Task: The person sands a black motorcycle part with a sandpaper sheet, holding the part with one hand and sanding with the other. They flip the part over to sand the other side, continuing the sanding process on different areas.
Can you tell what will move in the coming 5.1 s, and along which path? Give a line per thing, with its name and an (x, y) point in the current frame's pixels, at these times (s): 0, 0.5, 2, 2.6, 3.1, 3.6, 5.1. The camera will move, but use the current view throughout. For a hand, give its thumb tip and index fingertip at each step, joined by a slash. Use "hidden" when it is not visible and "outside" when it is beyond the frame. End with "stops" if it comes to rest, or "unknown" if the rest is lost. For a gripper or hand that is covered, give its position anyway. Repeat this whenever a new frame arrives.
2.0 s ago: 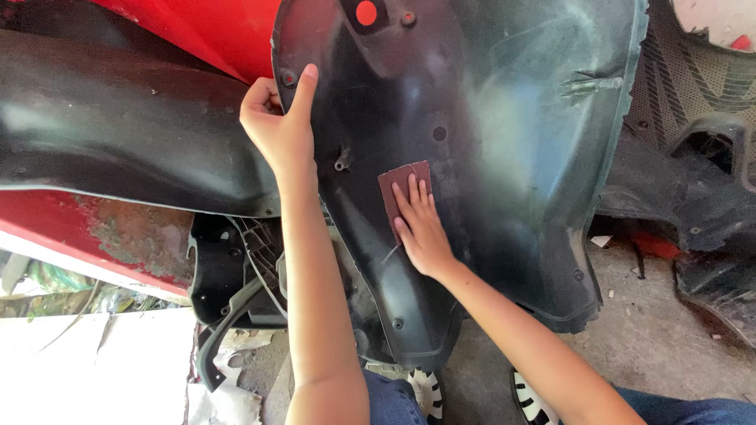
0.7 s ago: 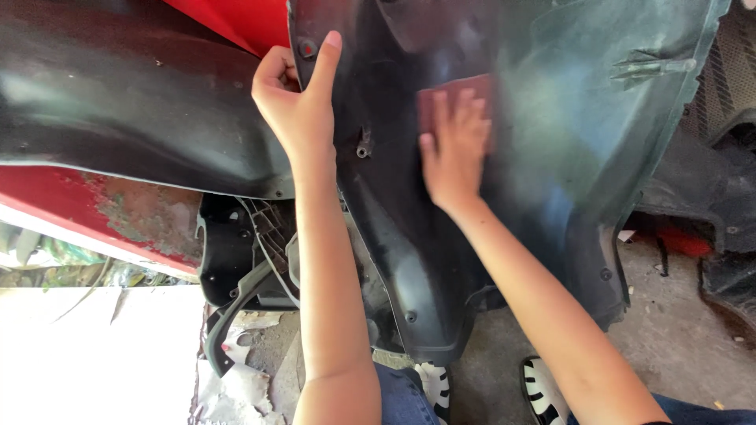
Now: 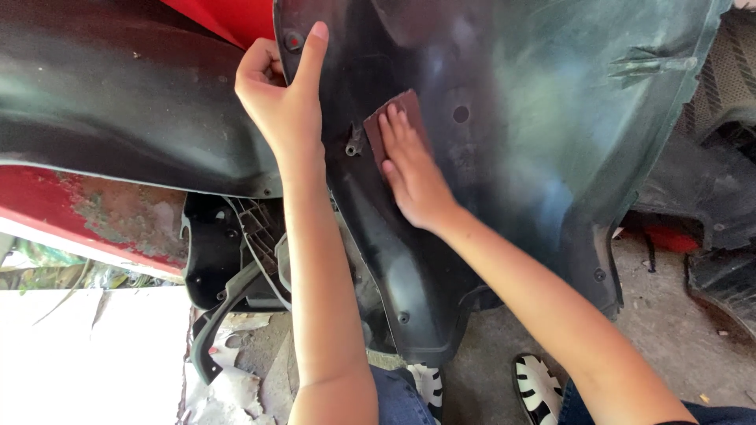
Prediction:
reddish-brown sandpaper sheet: (397, 130) (481, 180) (582, 149) (580, 141) (549, 156) (516, 133) (503, 123)
left hand: (316, 27)/(290, 79) (307, 29)/(284, 80) (299, 30)/(280, 78) stops
right hand: (387, 161)/(386, 113) (469, 215)/(454, 174) (565, 170)/(601, 123) (562, 162)/(598, 113) (537, 183)/(549, 139) (514, 156)/(515, 117) (492, 162)/(491, 117)

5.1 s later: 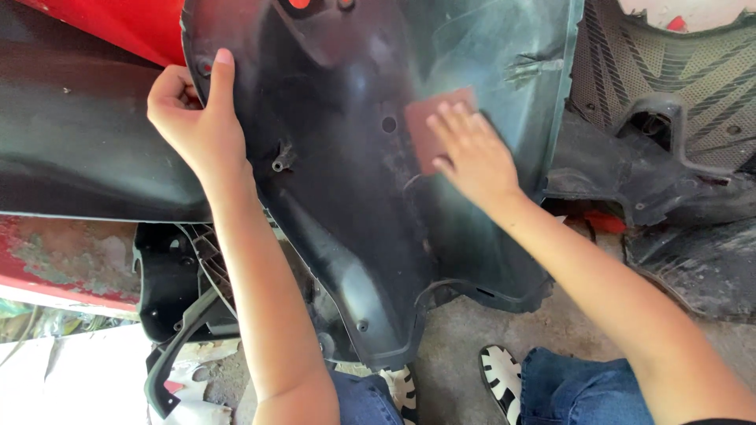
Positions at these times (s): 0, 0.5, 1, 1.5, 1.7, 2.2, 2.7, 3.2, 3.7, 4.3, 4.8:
reddish-brown sandpaper sheet: (443, 130) (493, 150) (494, 176) (482, 220) (488, 161) (478, 207) (455, 193) (438, 211) (425, 220) (437, 173) (437, 163)
right hand: (438, 167)/(432, 125) (483, 188)/(489, 141) (488, 203)/(495, 163) (482, 251)/(486, 212) (483, 190)/(496, 141) (476, 235)/(481, 194) (466, 219)/(454, 179) (451, 241)/(434, 202) (436, 250)/(426, 210) (440, 203)/(437, 166) (451, 196)/(435, 164)

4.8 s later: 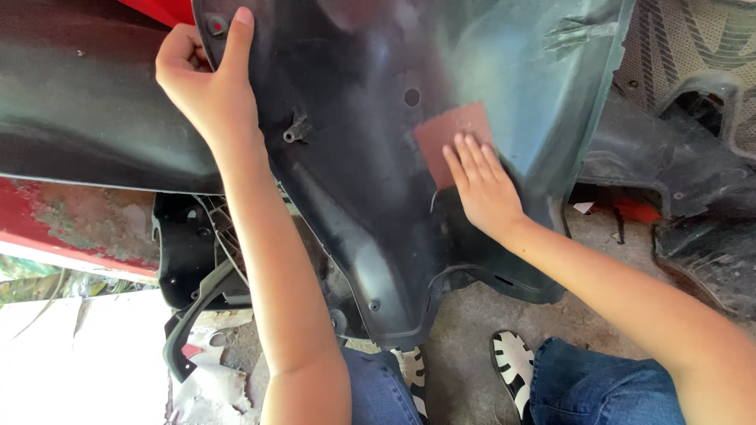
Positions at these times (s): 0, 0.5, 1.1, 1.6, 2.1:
reddish-brown sandpaper sheet: (455, 144) (421, 155) (417, 154) (381, 173) (378, 166)
right hand: (468, 180)/(452, 145) (424, 194)/(412, 156) (423, 193)/(417, 169) (386, 210)/(379, 181) (375, 204)/(373, 177)

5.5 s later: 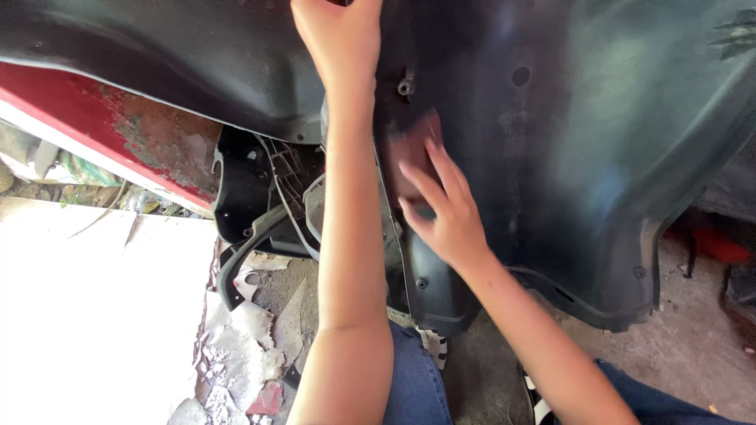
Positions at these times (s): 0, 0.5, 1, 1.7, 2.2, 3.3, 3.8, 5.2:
reddish-brown sandpaper sheet: (415, 156) (417, 160) (421, 180) (461, 162) (493, 202) (503, 227) (528, 234) (486, 233)
right hand: (404, 207)/(405, 171) (407, 210)/(409, 175) (410, 224)/(413, 192) (439, 200)/(451, 160) (471, 223)/(479, 193) (477, 258)/(483, 230) (507, 261)/(510, 238) (470, 266)/(475, 239)

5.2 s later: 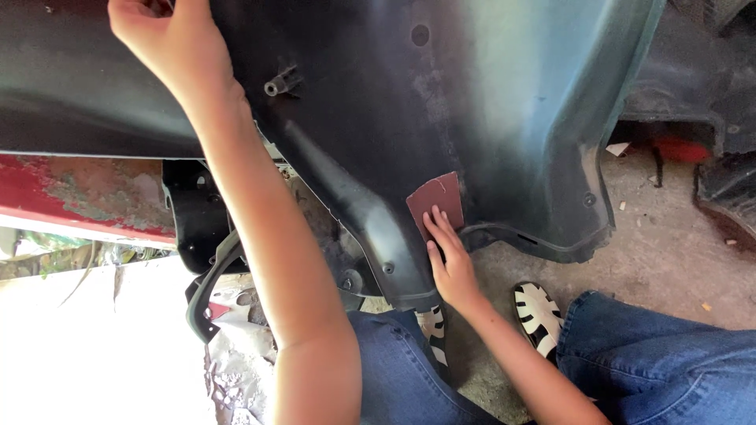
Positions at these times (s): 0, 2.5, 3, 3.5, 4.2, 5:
reddish-brown sandpaper sheet: (436, 205) (453, 212) (446, 199) (434, 198) (440, 208) (565, 181)
right hand: (429, 243)/(427, 215) (458, 227)/(458, 215) (439, 235)/(435, 210) (427, 240)/(429, 206) (421, 258)/(434, 215) (584, 168)/(568, 150)

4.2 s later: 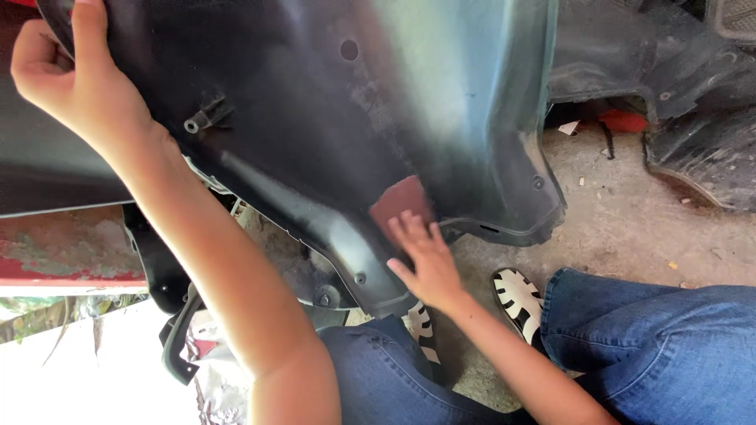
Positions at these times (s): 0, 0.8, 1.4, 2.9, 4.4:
black plastic motorcycle panel: (360, 71) (373, 69) (424, 64) (716, 50) (627, 118)
reddish-brown sandpaper sheet: (402, 210) (507, 172) outside hidden (570, 151)
left hand: outside/(83, 59) outside/(109, 53) outside/(163, 63) (373, 1)/(352, 48) (532, 300)/(526, 211)
right hand: (390, 262)/(397, 218) (522, 157)/(505, 143) outside unknown

